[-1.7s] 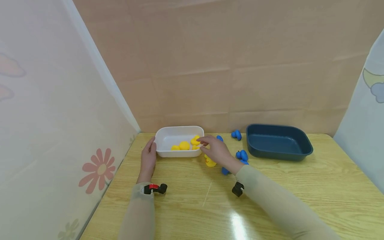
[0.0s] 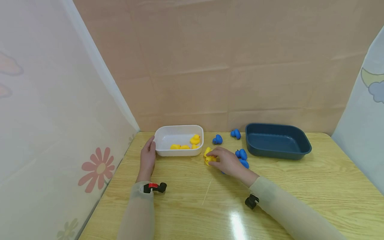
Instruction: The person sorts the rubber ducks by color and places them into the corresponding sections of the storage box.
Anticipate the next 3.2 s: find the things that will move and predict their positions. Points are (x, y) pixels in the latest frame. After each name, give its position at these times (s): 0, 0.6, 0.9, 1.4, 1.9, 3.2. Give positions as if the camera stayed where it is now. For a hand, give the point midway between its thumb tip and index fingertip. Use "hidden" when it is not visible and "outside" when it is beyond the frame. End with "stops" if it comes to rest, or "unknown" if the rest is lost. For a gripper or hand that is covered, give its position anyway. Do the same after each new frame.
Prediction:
yellow rubber duck: (210, 161) (210, 162) (209, 162) (209, 157) (207, 148) (194, 140)
right hand: (211, 161) (210, 163) (210, 162) (211, 156) (210, 146) (197, 140)

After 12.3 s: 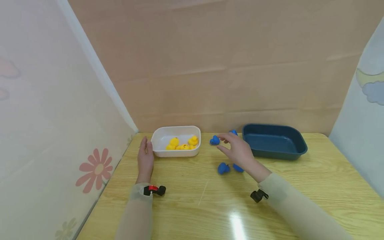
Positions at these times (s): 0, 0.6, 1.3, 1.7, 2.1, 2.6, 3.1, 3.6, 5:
blue rubber duck: (224, 169) (224, 169) (224, 169) (224, 169) (224, 169) (224, 169) (224, 169) (224, 169) (242, 145)
left hand: (148, 140) (157, 141) (179, 143) (196, 145) (212, 150) (227, 157) (232, 164) (231, 169) (248, 146)
right hand: (221, 143) (244, 148) (267, 151) (280, 148) (295, 143) (305, 142) stops

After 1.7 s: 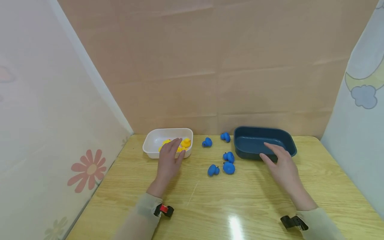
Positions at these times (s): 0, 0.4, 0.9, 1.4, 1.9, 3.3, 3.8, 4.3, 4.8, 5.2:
blue rubber duck: (214, 170) (214, 170) (214, 170) (214, 170) (214, 170) (231, 147) (241, 143) (246, 145) (280, 153) (280, 153)
left hand: (185, 147) (201, 152) (215, 159) (221, 166) (221, 171) (236, 148) (248, 143) (252, 143) (242, 138) (231, 138)
right hand: (267, 150) (282, 146) (293, 144) (297, 145) (295, 146) stops

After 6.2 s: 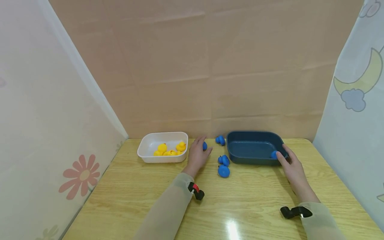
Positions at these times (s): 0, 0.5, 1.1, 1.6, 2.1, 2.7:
blue rubber duck: (205, 146) (204, 146) (204, 146) (204, 148) (205, 147) (220, 141)
left hand: (211, 142) (209, 145) (207, 146) (208, 148) (210, 146) (224, 141)

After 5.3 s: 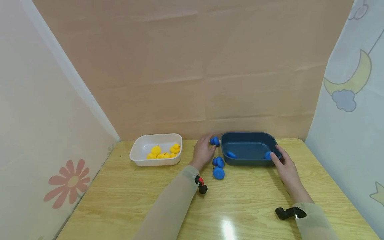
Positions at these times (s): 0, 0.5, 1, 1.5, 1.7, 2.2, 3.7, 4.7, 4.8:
blue rubber duck: (215, 141) (215, 142) (216, 142) (216, 145) (217, 144) (215, 145) (232, 146) (254, 154) (254, 154)
left hand: (217, 141) (219, 142) (219, 143) (220, 146) (221, 146) (219, 146) (236, 147) (225, 146) (224, 147)

